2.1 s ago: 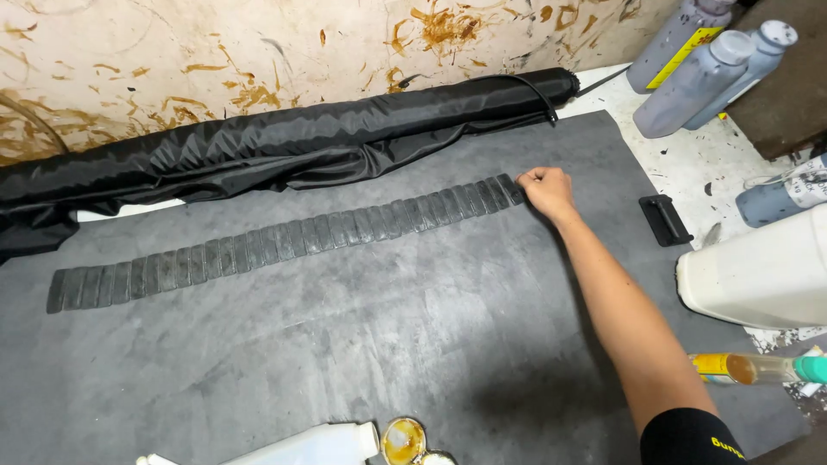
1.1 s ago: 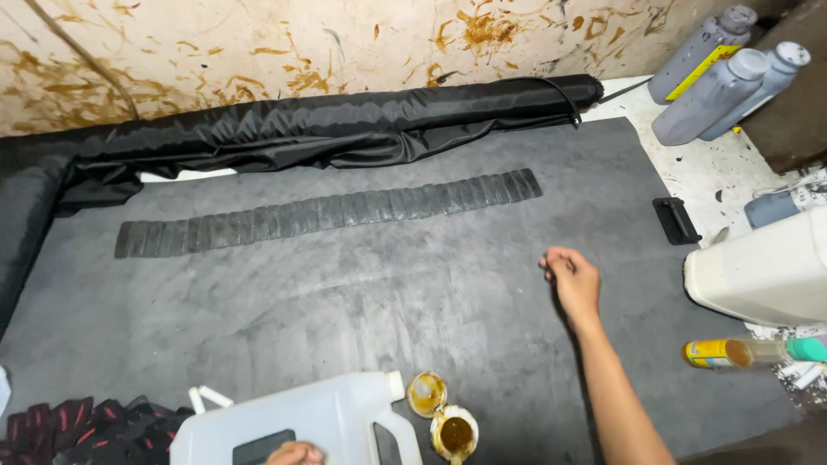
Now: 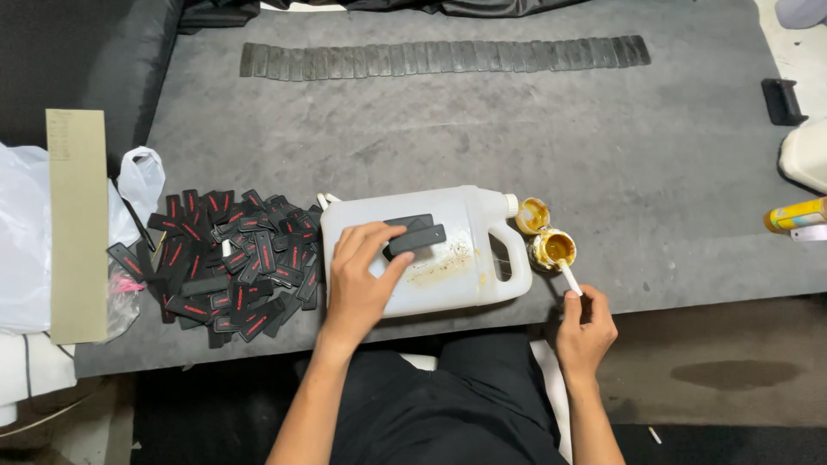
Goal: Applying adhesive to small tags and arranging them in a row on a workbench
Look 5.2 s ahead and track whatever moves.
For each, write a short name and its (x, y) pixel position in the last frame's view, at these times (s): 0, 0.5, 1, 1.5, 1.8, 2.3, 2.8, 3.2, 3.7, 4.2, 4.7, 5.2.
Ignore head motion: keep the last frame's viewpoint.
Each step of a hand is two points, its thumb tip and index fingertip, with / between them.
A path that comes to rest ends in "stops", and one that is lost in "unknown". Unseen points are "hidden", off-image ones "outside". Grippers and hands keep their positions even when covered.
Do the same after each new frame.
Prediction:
white glue applicator stick: (569, 276) (595, 267) (575, 248) (580, 278) (639, 258) (465, 257) (465, 249) (441, 253) (443, 257) (432, 274) (442, 268) (450, 266)
black rectangular tag: (417, 239) (449, 257) stops
left hand: (411, 252)/(404, 228) (444, 273)/(435, 253) (402, 267)/(392, 243) (381, 270)/(360, 240) (419, 272)/(418, 258) (427, 283)/(429, 274) (409, 275)/(411, 270) (406, 272)/(408, 267) (404, 269)/(406, 264) (398, 266)/(403, 258) (401, 267)/(404, 259) (406, 269)/(409, 260)
right hand: (573, 293)/(576, 291) (605, 276)/(610, 268) (589, 247)/(589, 244) (602, 275)/(599, 272) (644, 268)/(654, 259) (468, 258)/(469, 251) (471, 249)/(471, 245) (448, 252)/(445, 251) (449, 257)/(444, 256) (445, 274)/(437, 276) (451, 271)/(444, 271) (461, 268)/(456, 267)

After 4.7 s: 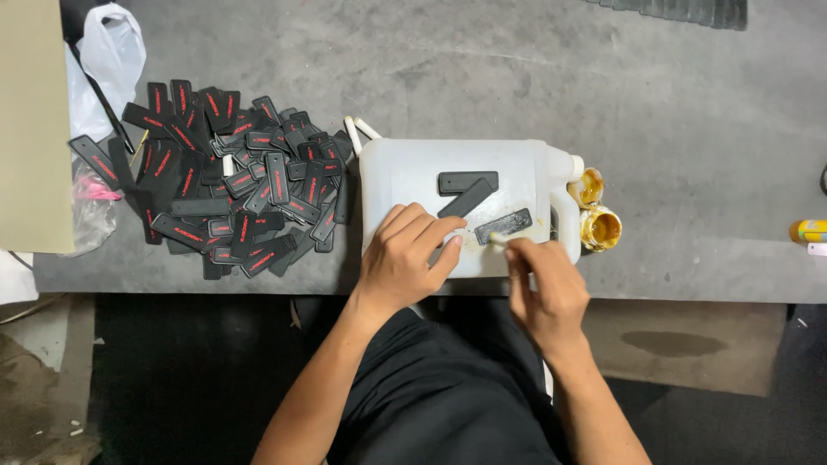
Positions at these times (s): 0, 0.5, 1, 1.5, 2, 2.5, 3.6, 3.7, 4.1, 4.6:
white glue applicator stick: (501, 242) (510, 239) (621, 235) (608, 264) (580, 228) (523, 217) (528, 235) (489, 254) (623, 260) (598, 260)
left hand: (459, 234)/(463, 226) (466, 238)/(469, 227) (468, 239)/(474, 232) (468, 240)/(471, 232) (470, 244)/(477, 238) (469, 246)/(475, 232) (465, 246)/(474, 226) (465, 246)/(472, 226) (463, 245)/(474, 230) (477, 248)/(478, 231)
right hand: (512, 247)/(505, 245) (523, 244)/(518, 243) (624, 234)/(633, 233) (621, 263)/(623, 264) (598, 233)/(601, 225) (531, 221)/(530, 217) (542, 242)/(535, 238) (495, 263)/(492, 260) (620, 273)/(637, 275) (594, 270)/(613, 269)

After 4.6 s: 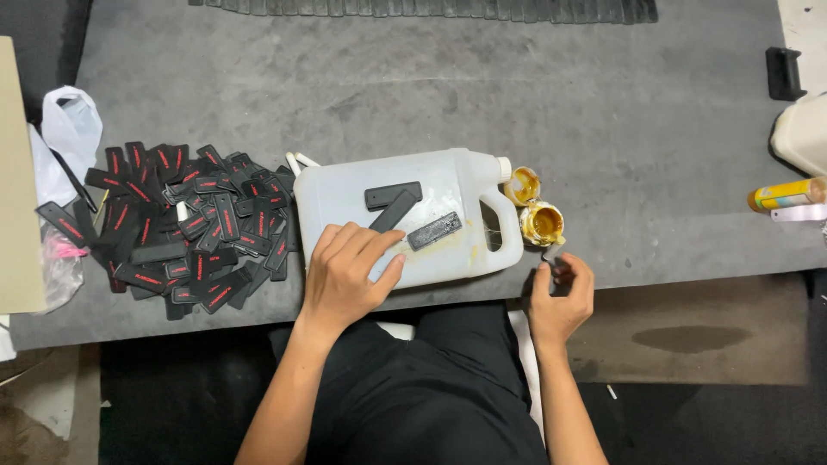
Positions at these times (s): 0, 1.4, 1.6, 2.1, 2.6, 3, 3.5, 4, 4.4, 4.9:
black rectangular tag: (434, 231) (363, 222) (337, 205) (221, 43) (202, 28) (197, 26) (195, 22) (193, 24) (196, 27) (204, 32)
left hand: (403, 251)/(402, 235) (335, 251)/(314, 243) (295, 250)/(264, 225) (267, 234)/(250, 202) (342, 256)/(341, 246) (289, 243)/(288, 233) (249, 242)/(244, 228) (236, 241)/(231, 229) (240, 245)/(231, 232) (254, 257)/(245, 242)
right hand: (546, 263)/(562, 259) (384, 238)/(381, 245) (345, 216)/(345, 223) (227, 42)/(229, 50) (210, 29)/(216, 37) (211, 28)/(209, 38) (210, 19)/(209, 41) (211, 24)/(204, 34) (220, 37)/(217, 38) (220, 65)/(234, 58)

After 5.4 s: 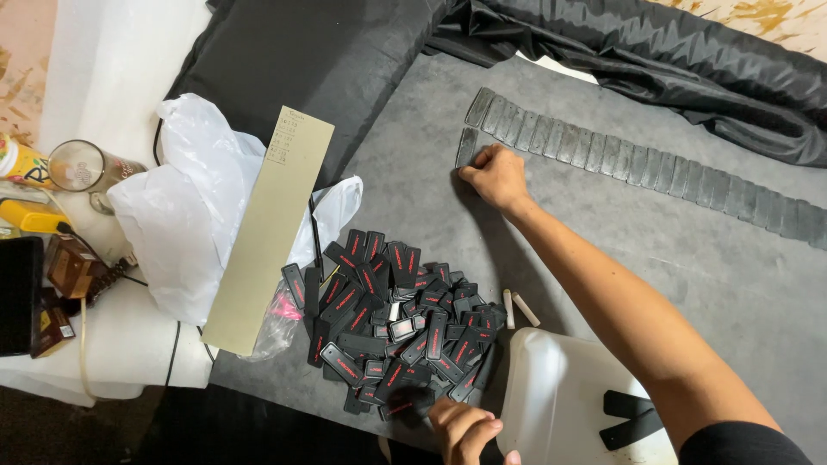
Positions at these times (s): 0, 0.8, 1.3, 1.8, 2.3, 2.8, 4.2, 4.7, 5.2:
black rectangular tag: (632, 430) (632, 430) (632, 430) (632, 430) (632, 430) (632, 430) (632, 430) (641, 432) outside
left hand: (510, 455)/(498, 422) outside/(475, 427) outside outside outside outside outside (642, 462)/(632, 443) outside
right hand: (465, 172)/(473, 176) (484, 201)/(497, 195) outside/(617, 457) outside outside outside outside outside outside

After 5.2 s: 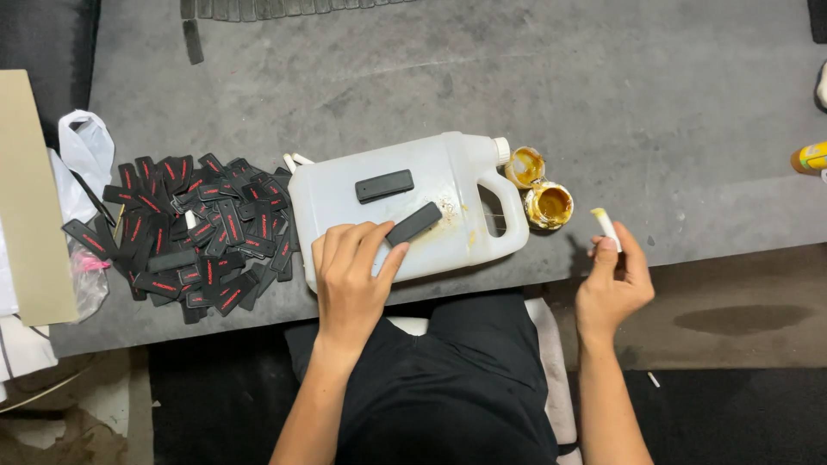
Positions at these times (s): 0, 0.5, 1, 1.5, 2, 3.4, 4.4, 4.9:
white glue applicator stick: (606, 230) (570, 204) (583, 195) (595, 226) (465, 218) (399, 234) (415, 228) (434, 217)
left hand: (407, 243)/(391, 227) (403, 234)/(395, 218) (393, 236)/(388, 222) (391, 242)/(390, 225) (395, 246)/(393, 235) (347, 232)/(363, 212) stops
right hand: (610, 237)/(616, 227) (574, 207)/(580, 200) (611, 193)/(607, 193) (626, 215)/(614, 218) (473, 221)/(475, 208) (415, 234)/(403, 231) (431, 233)/(419, 230) (449, 218)/(443, 215)

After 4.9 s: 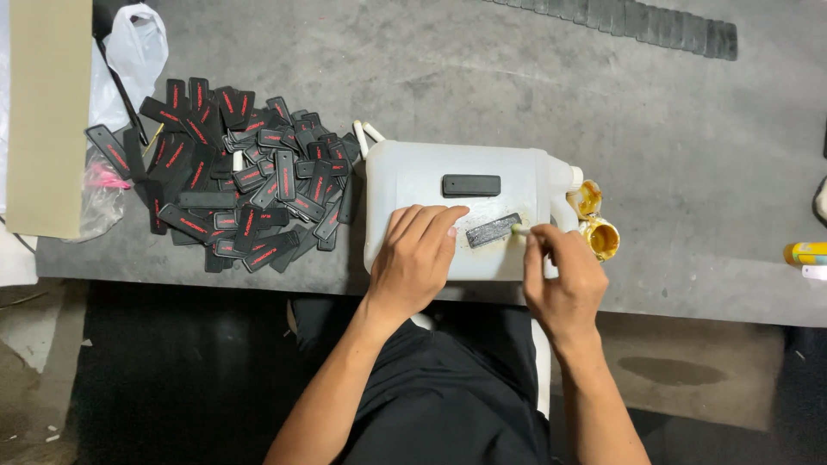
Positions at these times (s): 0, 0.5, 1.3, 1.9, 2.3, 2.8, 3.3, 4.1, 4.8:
white glue applicator stick: (523, 230) (518, 236) (523, 215) (525, 216) (586, 264) (606, 272) (594, 271) stops
black rectangular tag: (494, 230) (494, 230) (494, 230) (494, 230) (494, 230) (494, 230) (494, 230) (496, 248) (450, 231)
left hand: (450, 225)/(467, 209) (450, 226)/(468, 210) (456, 226)/(468, 209) (456, 226)/(469, 209) (458, 226)/(469, 209) (467, 230)/(475, 210) (477, 241)/(478, 215) (487, 259)/(493, 242) (447, 242)/(445, 208)
right hand: (536, 234)/(532, 231) (529, 244)/(524, 243) (536, 219)/(533, 214) (538, 222)/(531, 218) (591, 270)/(594, 267) (595, 281)/(601, 290) (580, 275)/(601, 275) (538, 252)/(523, 236) (500, 255)/(503, 266)

